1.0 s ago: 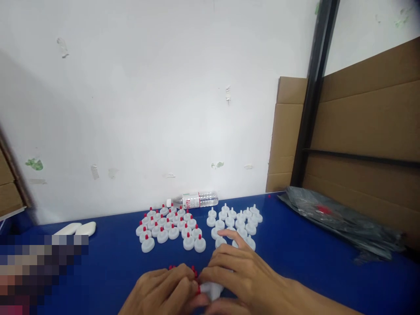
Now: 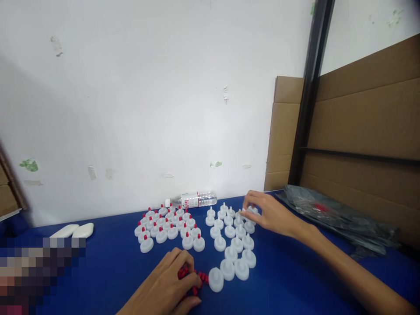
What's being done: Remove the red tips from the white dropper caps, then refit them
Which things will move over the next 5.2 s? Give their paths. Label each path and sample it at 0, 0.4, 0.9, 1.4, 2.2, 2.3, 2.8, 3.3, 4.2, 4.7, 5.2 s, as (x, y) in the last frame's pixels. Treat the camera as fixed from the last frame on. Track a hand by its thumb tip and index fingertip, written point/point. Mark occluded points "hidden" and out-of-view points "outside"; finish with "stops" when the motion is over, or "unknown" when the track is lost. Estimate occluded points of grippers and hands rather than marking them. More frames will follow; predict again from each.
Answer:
white dropper cap: (251, 215) (257, 237) stops
white dropper cap: (187, 242) (187, 242) (187, 246) (187, 244) (243, 206) (249, 202) (262, 229) stops
white dropper cap: (199, 244) (199, 244) (199, 244) (199, 244) (199, 244) (199, 244) (199, 244) (199, 244) (220, 255) (226, 238) (249, 210)
small red tip: (187, 234) (187, 234) (186, 238) (178, 248) (189, 270) hidden hidden hidden hidden hidden hidden
small red tip: (199, 236) (199, 236) (199, 236) (199, 236) (199, 236) (199, 236) (199, 236) (199, 236) (210, 252) hidden hidden
left hand: (194, 298)/(198, 292) (179, 256)/(188, 245) (177, 250)/(187, 237) (179, 253)/(183, 252) (191, 272)/(191, 283) (198, 284)/(199, 290) (196, 294)/(203, 289) (188, 260)/(200, 251) (206, 256)/(214, 253) (199, 253)/(196, 274) (196, 252)/(207, 253)
right hand: (242, 212)/(247, 213) (251, 231)/(255, 233) (238, 215)/(250, 227) (228, 244)/(220, 232) (241, 212)/(237, 205) (245, 204)/(246, 203) (260, 224)/(264, 226) (233, 219)/(235, 225) (215, 274)/(212, 251) (227, 245)/(220, 234) (242, 199)/(246, 204)

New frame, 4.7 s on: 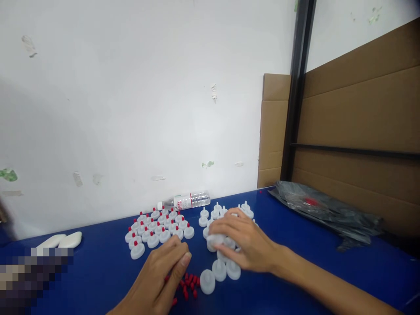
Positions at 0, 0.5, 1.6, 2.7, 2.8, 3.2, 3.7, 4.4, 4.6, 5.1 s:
white dropper cap: (216, 239) (240, 209) (237, 214) hidden hidden hidden hidden hidden hidden hidden
white dropper cap: (189, 232) (189, 232) (189, 232) (189, 232) (189, 232) (193, 242) (191, 256) (211, 256) (212, 258) (237, 207)
small red tip: (188, 225) (188, 225) (188, 225) hidden hidden hidden hidden (200, 254) (196, 253) (186, 249)
left hand: (188, 257)/(185, 278) (188, 255)/(199, 255) (185, 258)/(195, 266) (183, 247)/(196, 228) (182, 245)/(195, 225) (176, 252)/(200, 235) (181, 247)/(196, 247) (198, 252)/(201, 263) (197, 254)/(198, 273) (189, 249)/(191, 258)
right hand: (216, 246)/(209, 236) (234, 198)/(238, 203) (234, 210)/(232, 212) (232, 214)/(233, 219) (232, 212)/(233, 218) (231, 208)/(230, 213) (228, 212)/(224, 214) (205, 272)/(203, 255) (207, 269)/(205, 254) (231, 206)/(231, 205)

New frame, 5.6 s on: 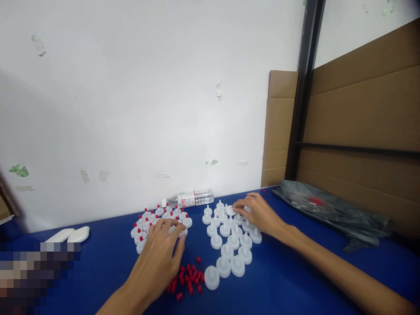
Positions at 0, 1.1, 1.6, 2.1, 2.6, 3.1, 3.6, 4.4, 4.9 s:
white dropper cap: hidden (172, 233) (200, 234) (217, 260) (247, 208) (246, 208) (247, 211) hidden hidden
white dropper cap: (184, 230) (184, 230) (184, 230) (184, 230) (184, 230) (184, 230) (184, 230) (183, 239) (219, 259)
small red tip: hidden (170, 227) (191, 236) hidden hidden hidden hidden hidden hidden
small red tip: hidden (184, 224) (184, 224) (184, 224) (184, 224) (184, 224) (184, 224) (181, 232) (204, 256)
left hand: (183, 235)/(188, 231) (168, 228)/(171, 232) (191, 239)/(194, 240) (197, 262)/(209, 265) (182, 230)/(176, 260) (200, 252)/(203, 261) (198, 251)/(201, 257) (179, 235)/(183, 230) (206, 257)/(204, 261)
right hand: (234, 208)/(232, 211) (234, 209)/(232, 215) (228, 225)/(221, 207) (213, 277)/(208, 250) (232, 217)/(225, 206) (239, 203)/(239, 203) (238, 207)/(239, 210) (236, 203)/(236, 207) (209, 282)/(203, 252)

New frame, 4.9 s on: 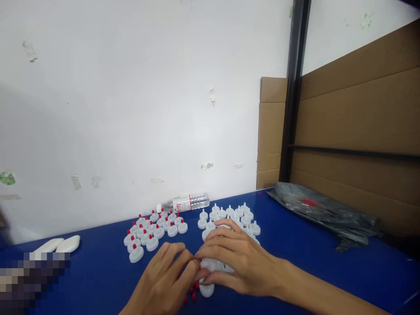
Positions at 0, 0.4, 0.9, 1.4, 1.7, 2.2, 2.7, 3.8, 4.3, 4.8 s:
white dropper cap: (211, 265) (211, 257) (236, 203) (209, 235) (205, 260) stops
white dropper cap: (152, 243) (152, 243) (152, 243) (152, 243) (152, 243) (154, 241) (155, 239) (219, 221) (230, 221) (227, 233)
small red tip: (198, 262) (190, 255) (182, 247) hidden hidden hidden hidden hidden hidden hidden
left hand: (200, 263)/(198, 268) (197, 255)/(193, 279) (186, 247)/(185, 256) (185, 253)/(187, 261) (187, 255)/(187, 263) (157, 231)/(162, 231) (153, 232)/(154, 234) (173, 242)/(168, 268) (198, 264)/(198, 271) (197, 264)/(198, 270)
right hand: (202, 289)/(197, 258) (210, 260)/(204, 252) (232, 204)/(232, 202) (215, 237)/(210, 236) (211, 254)/(202, 260) (209, 265)/(197, 260) (211, 259)/(200, 255) (220, 232)/(213, 226) (223, 222)/(223, 220) (224, 229)/(225, 234)

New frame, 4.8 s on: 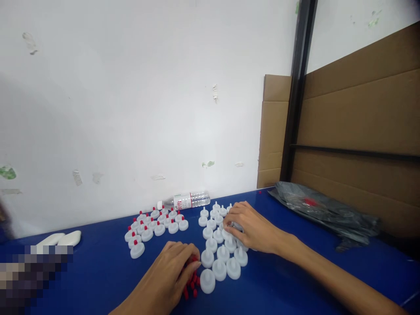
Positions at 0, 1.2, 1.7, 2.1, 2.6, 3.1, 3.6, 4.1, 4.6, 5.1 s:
white dropper cap: (137, 250) (137, 250) (137, 250) (137, 250) (155, 249) (175, 247) (199, 245) (208, 234) (246, 193) (234, 197)
small red tip: (135, 242) (135, 242) (135, 242) (135, 242) (150, 243) (167, 245) (188, 246) hidden hidden hidden
left hand: (198, 261)/(199, 267) (181, 248)/(188, 252) (183, 248)/(187, 257) (184, 248)/(188, 257) (163, 229)/(167, 231) (138, 240)/(136, 251) (190, 246)/(190, 251) (185, 247)/(180, 271) (179, 239)/(179, 249) (177, 244)/(183, 246)
right hand: (226, 227)/(226, 231) (222, 226)/(224, 230) (218, 238)/(207, 230) (216, 238)/(202, 227) (213, 230)/(198, 223) (221, 236)/(210, 239) (209, 270)/(197, 231) (215, 247)/(207, 242) (241, 191)/(240, 191) (230, 195)/(231, 191)

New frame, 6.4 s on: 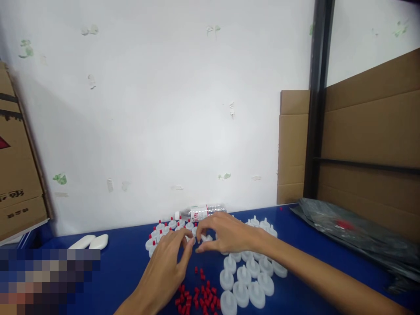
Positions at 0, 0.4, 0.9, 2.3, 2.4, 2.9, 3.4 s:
white dropper cap: (206, 240) (201, 244) (229, 204) hidden hidden hidden hidden
white dropper cap: (197, 231) (197, 231) (197, 231) (197, 231) (197, 234) (205, 238) (201, 247)
left hand: (192, 239)/(195, 244) (195, 243)/(197, 253) (196, 240)/(189, 259) (190, 247)/(194, 255) (189, 245)/(193, 253) (189, 239)/(189, 249) (199, 240)/(198, 256)
right hand: (197, 255)/(198, 242) (196, 264)/(198, 242) (225, 211)/(221, 205) (201, 242)/(192, 228) (201, 239)/(193, 231) (201, 248)/(200, 245) (200, 263)/(195, 247)

